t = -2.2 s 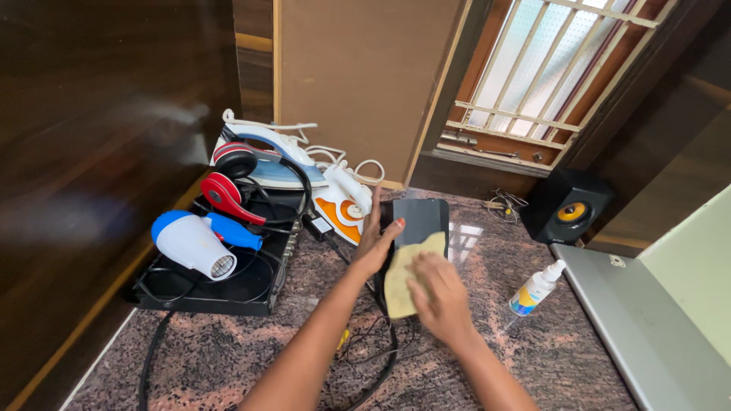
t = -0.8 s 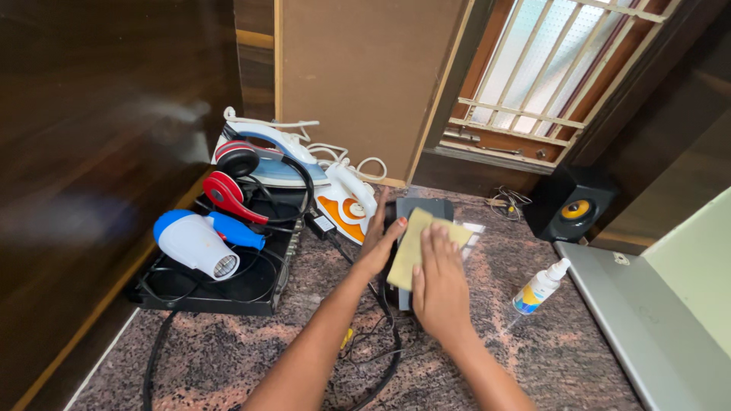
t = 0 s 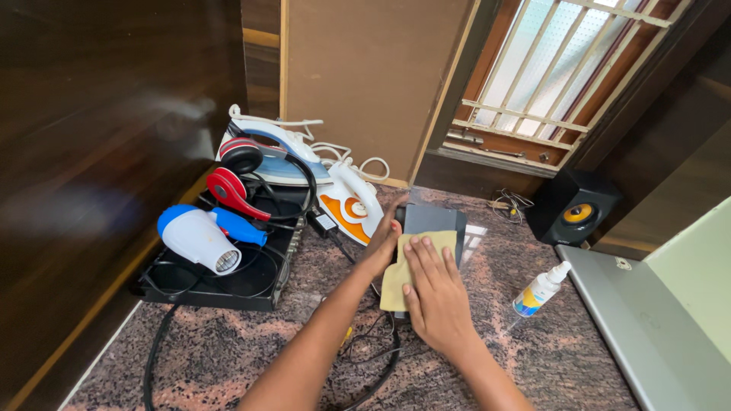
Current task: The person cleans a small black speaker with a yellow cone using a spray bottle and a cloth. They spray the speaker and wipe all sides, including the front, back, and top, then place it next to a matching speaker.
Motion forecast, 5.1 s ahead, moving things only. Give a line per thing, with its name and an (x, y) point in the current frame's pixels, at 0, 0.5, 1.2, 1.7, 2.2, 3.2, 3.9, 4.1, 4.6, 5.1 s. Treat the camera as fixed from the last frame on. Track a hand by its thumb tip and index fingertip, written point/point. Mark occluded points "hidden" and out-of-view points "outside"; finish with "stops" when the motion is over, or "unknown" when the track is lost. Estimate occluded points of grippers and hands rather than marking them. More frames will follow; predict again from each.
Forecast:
yellow cleaning cloth: (416, 267) (418, 260) (433, 236) (435, 263) (423, 282) (441, 218) (437, 224) (437, 228) (430, 268) (433, 260)
left hand: (393, 226)/(403, 196) (393, 219)/(409, 202) (416, 239)/(404, 195) (427, 257)/(391, 206) (412, 240)/(401, 207) (407, 236)/(404, 210) stops
right hand: (408, 284)/(409, 244) (409, 279)/(416, 239) (434, 239)/(449, 204) (439, 267)/(458, 234) (422, 300)/(424, 264) (427, 230)/(439, 193) (425, 235)/(434, 199) (423, 241)/(433, 204) (423, 278)/(430, 240) (427, 272)/(433, 240)

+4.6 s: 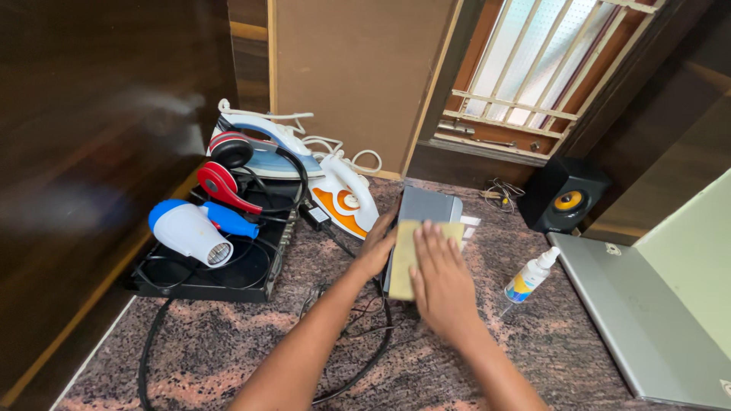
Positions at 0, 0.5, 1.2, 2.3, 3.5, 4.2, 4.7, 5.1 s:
small black speaker with yellow cone: (421, 242) (422, 241) (417, 250) (418, 253) (414, 245) (417, 255) (412, 245) (405, 238)
yellow cleaning cloth: (421, 257) (424, 249) (466, 210) (459, 228) (436, 222) (428, 216) (429, 218) (417, 241)
left hand: (403, 226)/(399, 201) (401, 226)/(399, 203) (394, 225)/(409, 212) (424, 256)/(403, 190) (398, 245)/(386, 193) (408, 257)/(404, 197) (394, 243)/(385, 195) (388, 232)/(375, 195)
right hand: (415, 267)/(421, 230) (418, 261)/(424, 229) (474, 222)/(467, 208) (467, 232)/(475, 221) (428, 238)/(449, 204) (429, 220)/(443, 194) (431, 235)/(437, 200) (424, 259)/(423, 232)

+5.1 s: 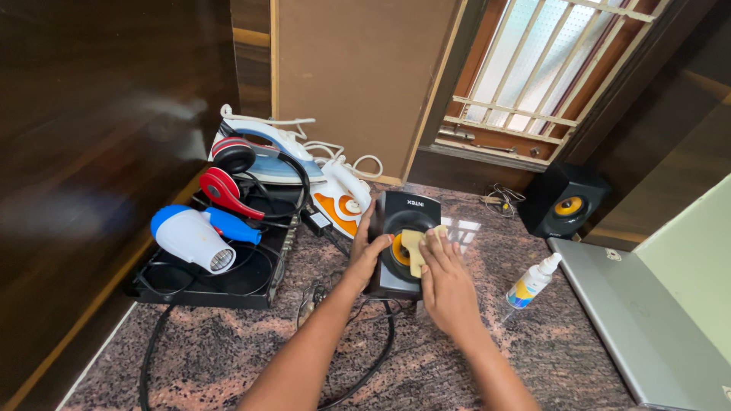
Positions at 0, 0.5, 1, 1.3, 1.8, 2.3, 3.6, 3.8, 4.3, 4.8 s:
small black speaker with yellow cone: (405, 244) (409, 246) (412, 248) (416, 249) (416, 252) (417, 246) (415, 248) (414, 249) (418, 251) (423, 255)
yellow cleaning cloth: (418, 248) (397, 264) (409, 248) (405, 250) (418, 276) (397, 244) (409, 288) (449, 285) (429, 277) (438, 262)
left hand: (388, 239)/(376, 201) (391, 237)/(379, 200) (394, 241)/(382, 199) (398, 244)/(388, 199) (399, 245)/(388, 201) (391, 231)/(384, 202) (399, 246)/(386, 205) (399, 245)/(386, 204) (400, 251)/(389, 202) (404, 256)/(394, 200)
right hand: (426, 265)/(425, 238) (401, 277)/(400, 258) (417, 260)/(414, 238) (410, 259)/(412, 242) (423, 273)/(420, 266) (405, 265)/(398, 254) (418, 298)/(412, 292) (449, 294)/(444, 288) (435, 288)/(430, 281) (444, 276)/(441, 268)

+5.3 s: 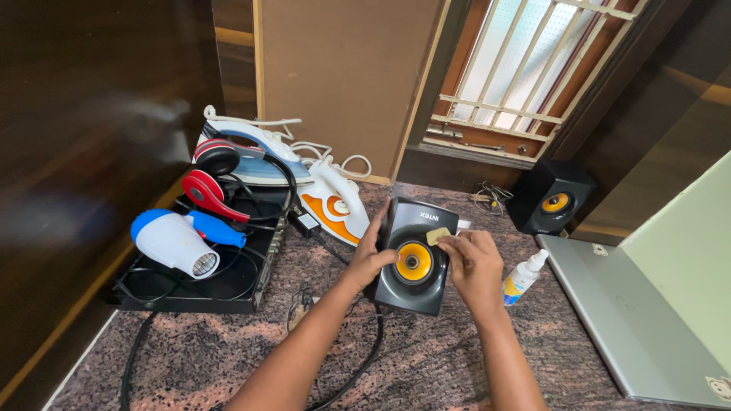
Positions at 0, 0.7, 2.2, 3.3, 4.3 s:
small black speaker with yellow cone: (415, 256) (420, 260) (424, 267) (419, 271) (420, 271)
yellow cleaning cloth: (439, 236) hidden (409, 230) (445, 229) (433, 228)
left hand: (396, 258)/(388, 199) (409, 250)/(392, 200) (410, 270)/(403, 203) (415, 257)/(403, 205) (415, 260)/(413, 213)
right hand: (443, 246)/(443, 238) (420, 265)/(415, 249) (423, 256)/(418, 236) (445, 258)/(439, 230) (436, 246)/(432, 231)

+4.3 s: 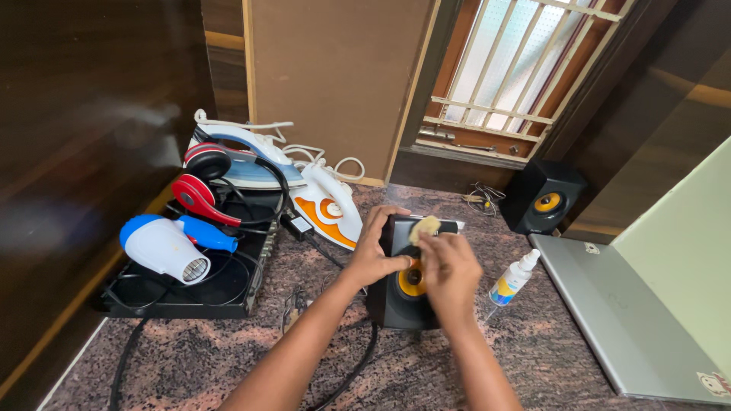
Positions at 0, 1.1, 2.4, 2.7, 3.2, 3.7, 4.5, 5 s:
yellow cleaning cloth: (425, 229) (430, 225) (456, 239) (415, 234) (406, 234) (413, 231) (403, 232) (407, 232)
right hand: (428, 247)/(423, 232) (433, 242)/(429, 229) (458, 239)/(457, 227) (415, 250)/(413, 233) (409, 252)/(407, 236) (418, 252)/(414, 230) (408, 264)/(399, 230) (406, 265)/(403, 230)

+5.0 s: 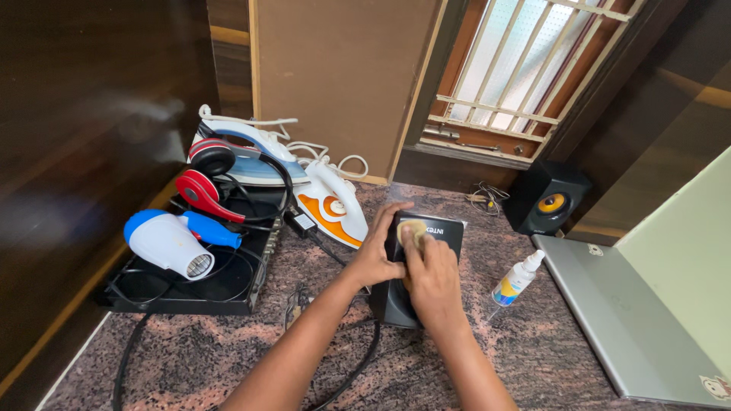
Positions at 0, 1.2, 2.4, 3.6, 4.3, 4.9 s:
yellow cleaning cloth: (411, 232) (451, 240) (459, 261) (431, 267) (413, 236) (434, 225)
left hand: (408, 269)/(409, 205) (406, 273)/(411, 210) (406, 239)/(391, 206) (413, 242)/(384, 191) (407, 237)/(379, 191) (411, 243)/(386, 193)
right hand: (410, 265)/(408, 230) (461, 238)/(465, 226) (468, 245)/(453, 241) (444, 251)/(448, 253) (404, 269)/(418, 232) (437, 252)/(437, 224)

